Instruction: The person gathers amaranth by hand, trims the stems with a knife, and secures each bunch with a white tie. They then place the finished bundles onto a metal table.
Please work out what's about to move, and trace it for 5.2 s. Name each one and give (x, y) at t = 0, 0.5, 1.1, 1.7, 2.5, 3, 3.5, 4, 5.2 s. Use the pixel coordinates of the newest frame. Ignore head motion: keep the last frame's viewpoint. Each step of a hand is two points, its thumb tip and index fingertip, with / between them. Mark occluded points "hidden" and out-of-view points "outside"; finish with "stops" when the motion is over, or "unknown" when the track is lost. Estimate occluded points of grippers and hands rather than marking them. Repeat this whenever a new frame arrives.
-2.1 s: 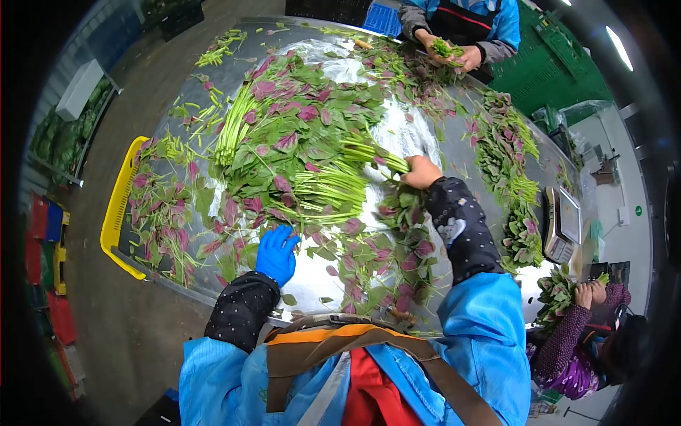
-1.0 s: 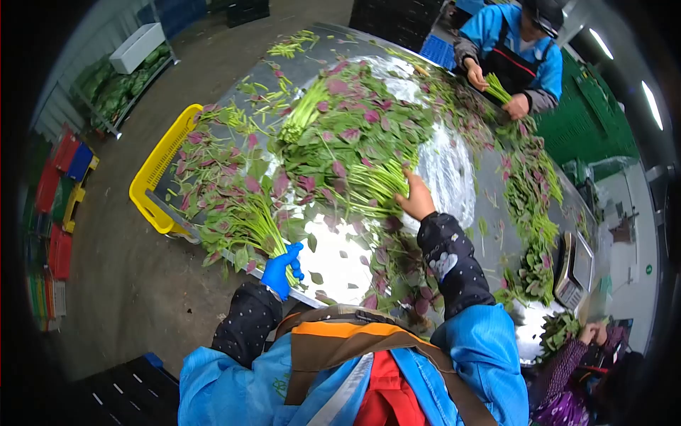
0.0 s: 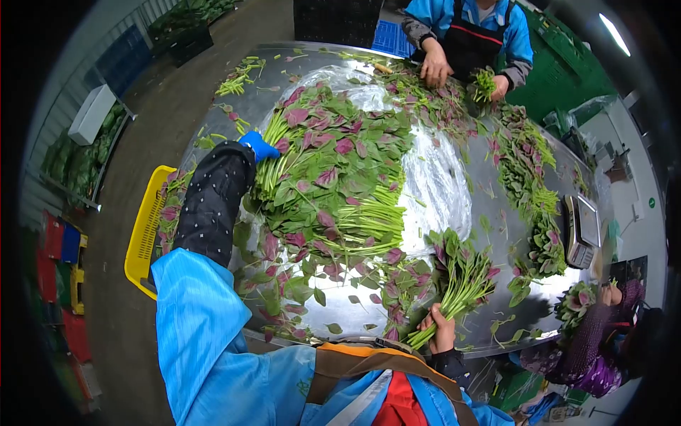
amaranth bunch: (458, 290) (456, 287) (454, 281) (453, 238) (302, 124) (302, 132) (424, 205) (448, 295) (481, 322)
amaranth bunch: hidden hidden hidden hidden (276, 119) (269, 71) (375, 148) hidden hidden
left hand: (278, 155)/(263, 147) (284, 158)/(272, 149) (273, 147)/(259, 140) (269, 141)/(259, 138) (268, 147)/(264, 140) (262, 79)/(262, 85) (392, 224)/(382, 206) (440, 335)/(443, 323) (484, 394)/(508, 366)
right hand: (435, 307)/(433, 309) (432, 305)/(431, 304) (429, 302)/(427, 303) (416, 255)/(413, 255) (274, 148)/(273, 144) (275, 154)/(272, 151) (404, 230)/(404, 232) (444, 325)/(431, 319) (484, 365)/(476, 359)

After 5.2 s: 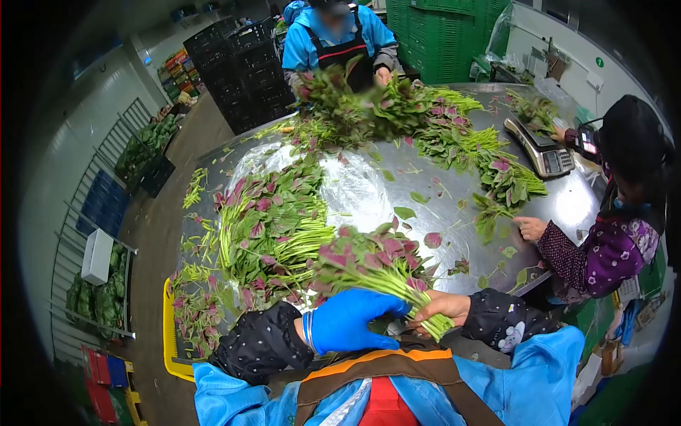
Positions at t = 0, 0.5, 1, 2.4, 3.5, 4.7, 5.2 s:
amaranth bunch: (383, 277) (377, 311) (359, 312) (308, 299) (331, 289) (337, 296) (353, 246)
left hand: (395, 344)/(409, 305) (391, 316)/(402, 293) (388, 296)/(391, 281) (336, 291)/(332, 278) (375, 282)/(374, 274) (352, 285)/(359, 267) (354, 231)/(344, 204)
right hand: (416, 318)/(409, 316) (421, 274)/(406, 289) (380, 252)/(380, 229) (409, 317)/(410, 308) (412, 288)/(412, 293) (414, 306)/(417, 296) (349, 278)/(356, 215)

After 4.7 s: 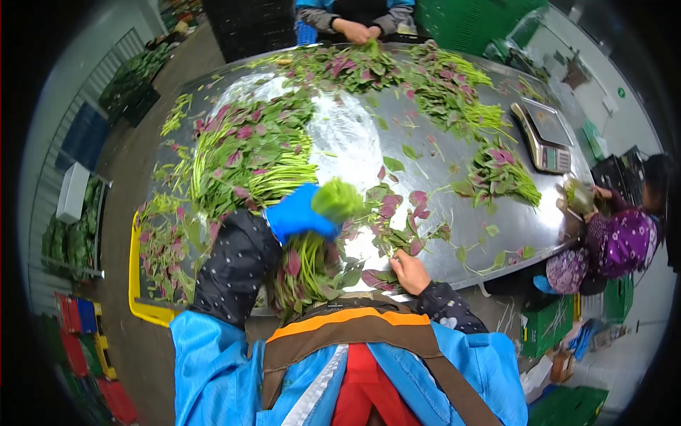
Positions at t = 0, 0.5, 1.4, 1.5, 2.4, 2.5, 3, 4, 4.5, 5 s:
amaranth bunch: (314, 240) (344, 183) (383, 233) (381, 237) (421, 263) (421, 261) (414, 259) (415, 257) (408, 261) (400, 261)
left hand: (334, 229)/(344, 210) (350, 165)/(343, 132) (293, 187)/(302, 179) (310, 193)/(314, 184) (300, 188)/(302, 185) (337, 218)/(324, 199) (358, 234)/(351, 223) (293, 191)/(283, 188) (360, 250)/(361, 230) (295, 193)/(294, 176)
right hand: (390, 264)/(395, 254) (332, 220)/(351, 151) (394, 239)/(389, 225) (394, 244)/(389, 233) (438, 294)/(406, 275) (434, 291)/(405, 275) (428, 290)/(394, 277) (428, 285)/(403, 275) (428, 287)/(392, 287) (423, 289)/(389, 286)

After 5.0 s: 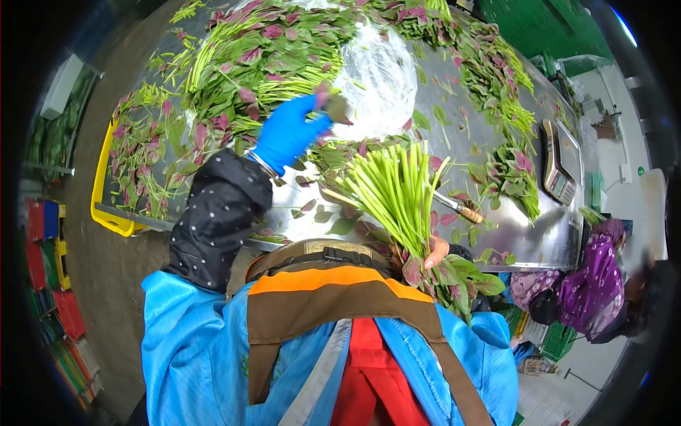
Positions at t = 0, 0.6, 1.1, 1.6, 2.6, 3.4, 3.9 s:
amaranth bunch: (415, 229) (406, 235) (413, 260) (402, 249) (396, 257) (410, 249) (409, 241)
left hand: (332, 114)/(335, 93) (321, 123)/(328, 102) (384, 225)/(397, 205) (349, 132)/(341, 118) (341, 184)/(345, 176) (364, 220)/(371, 191) (324, 185)/(328, 177)
right hand: (432, 267)/(393, 251) (417, 272)/(386, 259) (408, 281)/(375, 256) (408, 282)/(375, 260) (405, 288)/(387, 278) (411, 281)/(395, 274) (412, 274)/(391, 266)

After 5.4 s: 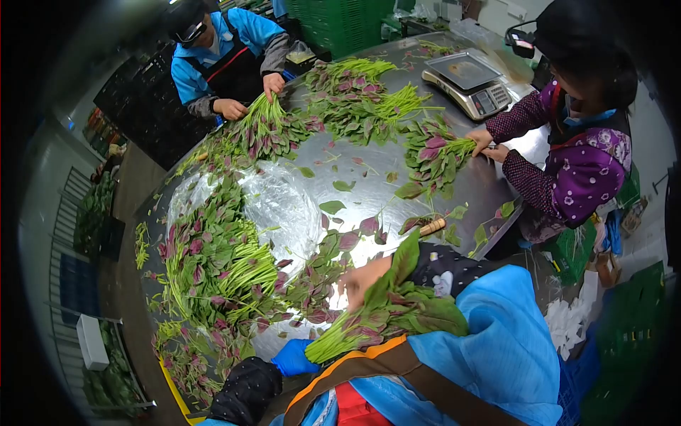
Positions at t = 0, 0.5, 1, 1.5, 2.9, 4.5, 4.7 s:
amaranth bunch: (367, 319) (279, 266) (309, 285) (291, 290) (214, 302) (286, 295) (287, 295)
amaranth bunch: hidden hidden hidden (328, 278) (349, 239) (353, 275) (353, 275)
left hand: (320, 367)/(325, 351) (319, 333)/(320, 317) (333, 330)/(336, 321) (312, 330)/(316, 323) (238, 312)/(251, 303) (326, 331)/(332, 321) (330, 333)/(335, 322)
right hand: (356, 307)/(345, 297) (367, 312)/(352, 303) (321, 319)/(316, 318) (329, 303)/(323, 304) (345, 263)/(348, 264) (357, 321)/(352, 317) (360, 308)/(360, 296)

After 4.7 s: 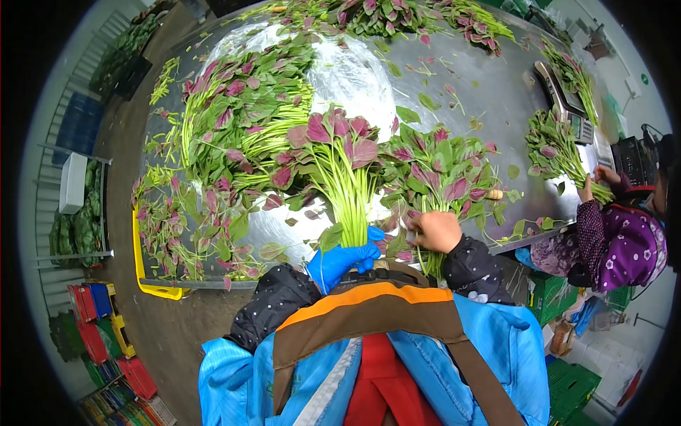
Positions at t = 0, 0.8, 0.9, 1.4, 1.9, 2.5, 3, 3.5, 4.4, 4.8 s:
amaranth bunch: (340, 181) (373, 181) (370, 184) (374, 185) (372, 186) (372, 187) (370, 186) (377, 185) (396, 173) (390, 179)
left hand: (372, 249)/(380, 238) (273, 217)/(273, 193) (317, 194)/(322, 170) (308, 257)/(311, 248) (361, 215)/(365, 186) (337, 236)/(341, 231) (323, 237)/(324, 231) (330, 259)/(338, 252) (302, 240)/(292, 214) (354, 243)/(363, 243)
right hand: (405, 234)/(407, 221) (355, 226)/(349, 221) (350, 231)/(346, 225) (355, 238)/(353, 225) (351, 241)/(348, 211) (358, 221)/(355, 221) (353, 229)/(350, 223) (355, 223)/(358, 214) (369, 212)/(368, 202) (363, 228)/(362, 217)

